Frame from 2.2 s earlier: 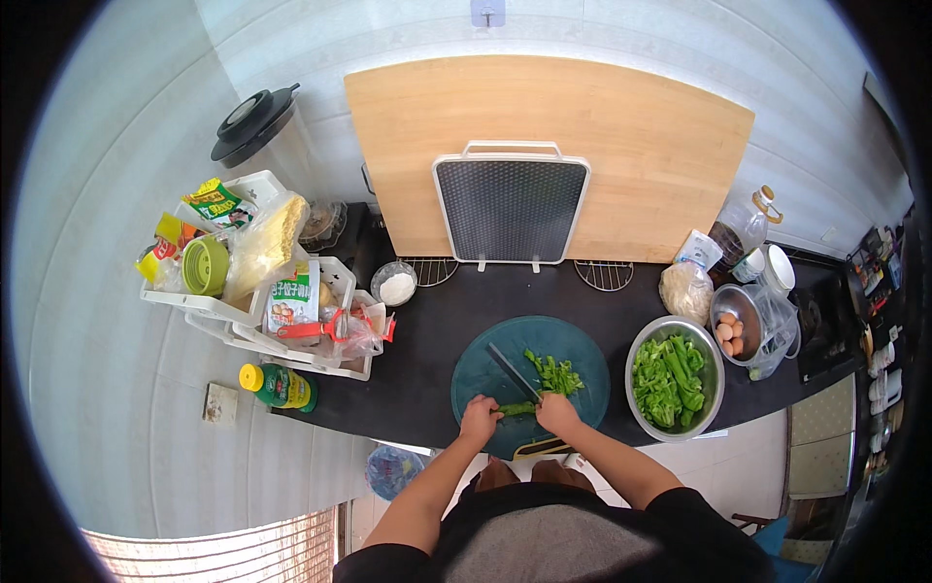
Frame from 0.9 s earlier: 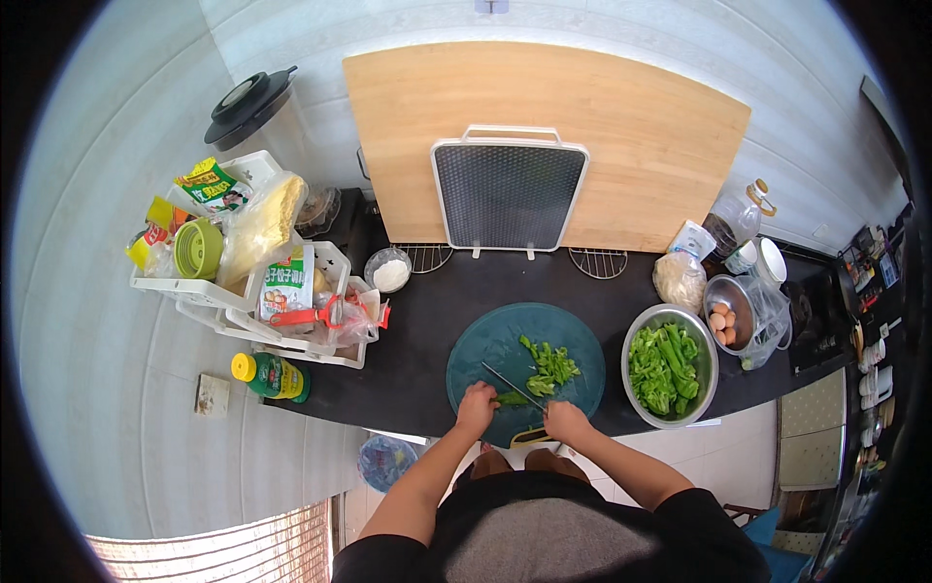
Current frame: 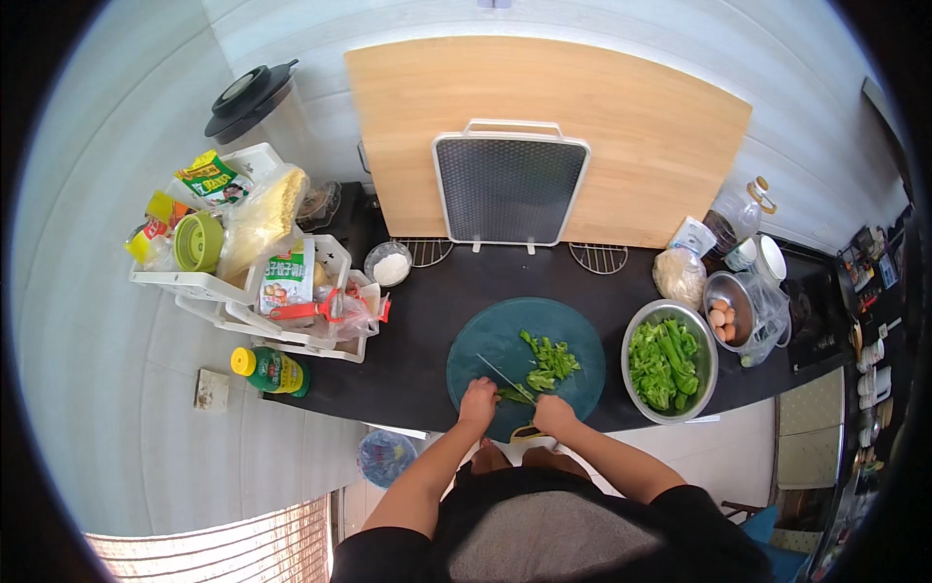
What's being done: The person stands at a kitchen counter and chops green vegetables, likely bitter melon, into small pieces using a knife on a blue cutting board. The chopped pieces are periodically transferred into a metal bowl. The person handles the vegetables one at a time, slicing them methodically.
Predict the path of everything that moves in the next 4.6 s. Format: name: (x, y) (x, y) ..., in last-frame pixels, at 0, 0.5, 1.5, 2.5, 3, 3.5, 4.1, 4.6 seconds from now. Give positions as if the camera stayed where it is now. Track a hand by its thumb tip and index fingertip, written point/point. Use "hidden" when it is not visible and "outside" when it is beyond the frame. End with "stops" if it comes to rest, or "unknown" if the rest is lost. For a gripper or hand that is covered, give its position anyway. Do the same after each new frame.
steel cleaver with black handle: (508, 380) (500, 381) (518, 381) (515, 375) (496, 359) (509, 369) (514, 359) (510, 377)
right hand: (539, 411)/(542, 411) (531, 408)/(534, 407) (549, 404)/(555, 404) (546, 396)/(551, 398) (527, 386)/(530, 386) (536, 398)/(540, 399) (536, 390)/(543, 391) (540, 401)/(546, 401)

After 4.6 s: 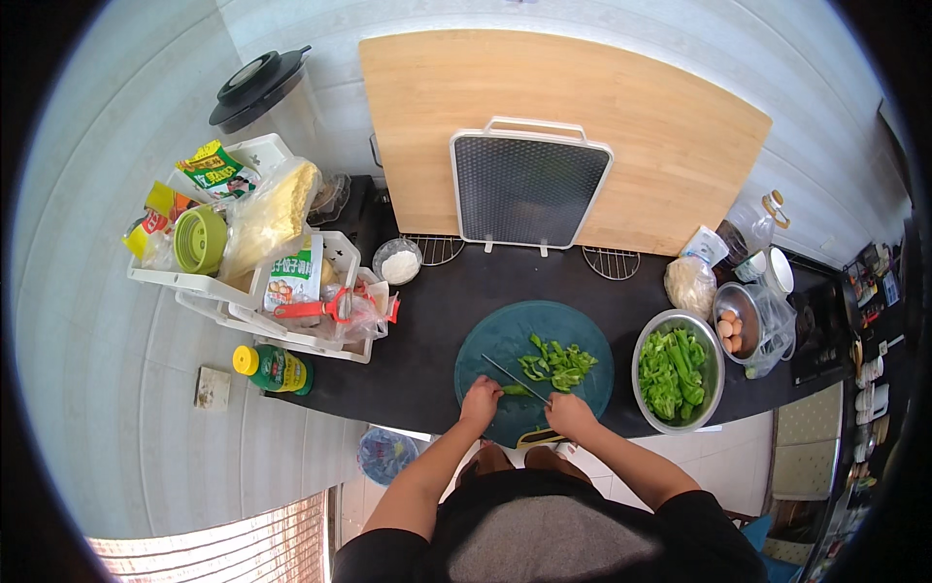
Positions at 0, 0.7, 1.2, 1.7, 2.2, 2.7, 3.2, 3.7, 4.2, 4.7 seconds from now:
steel cleaver with black handle: (518, 382) (500, 365) (512, 376) (502, 354) (506, 376) (513, 366) (493, 390) (503, 356) (489, 385) (541, 351)
right hand: (548, 407)/(553, 407) (530, 396)/(533, 396) (539, 407)/(543, 407) (522, 385)/(527, 387) (535, 406)/(537, 407) (533, 397)/(539, 399) (531, 413)/(534, 408) (525, 394)/(528, 393) (521, 413)/(524, 410) (552, 389)/(557, 387)

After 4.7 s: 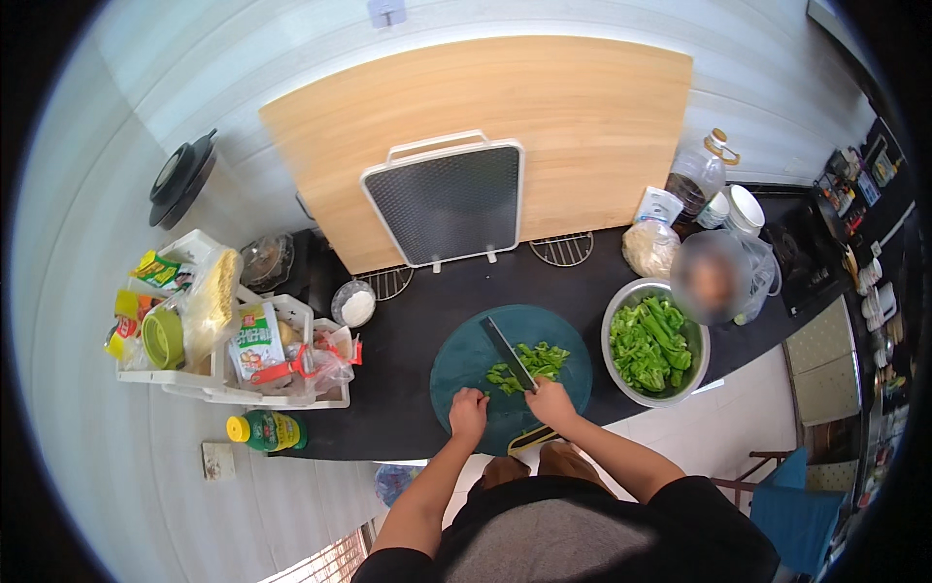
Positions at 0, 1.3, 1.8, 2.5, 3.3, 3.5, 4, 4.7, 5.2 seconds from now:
steel cleaver with black handle: (510, 357) (548, 367) (611, 328) (694, 321) (711, 305) (704, 311) (685, 308) (703, 312) (717, 316)
pile of chopped green pepper: (533, 366) (537, 357) (602, 320) (627, 333) hidden hidden hidden hidden hidden
long green pepper: hidden hidden hidden hidden (728, 296) (723, 288) (524, 346) (606, 340) (606, 340)
long green pepper: hidden hidden hidden hidden hidden hidden hidden (677, 358) (677, 339)
left hand: (486, 399)/(481, 400) (547, 361)/(532, 344) (616, 329)/(603, 306) (663, 363)/(679, 350) (641, 296)/(642, 294) (621, 288)/(624, 286) (455, 355)/(462, 349) (648, 369)/(660, 354) (671, 353)/(670, 349)
right hand: (530, 391)/(535, 388) (546, 404)/(554, 404) (605, 376)/(615, 380) (696, 359)/(696, 362) (706, 344)/(708, 349) (700, 347)/(702, 351) (684, 343)/(687, 349) (702, 347)/(704, 353) (713, 350)/(714, 355)

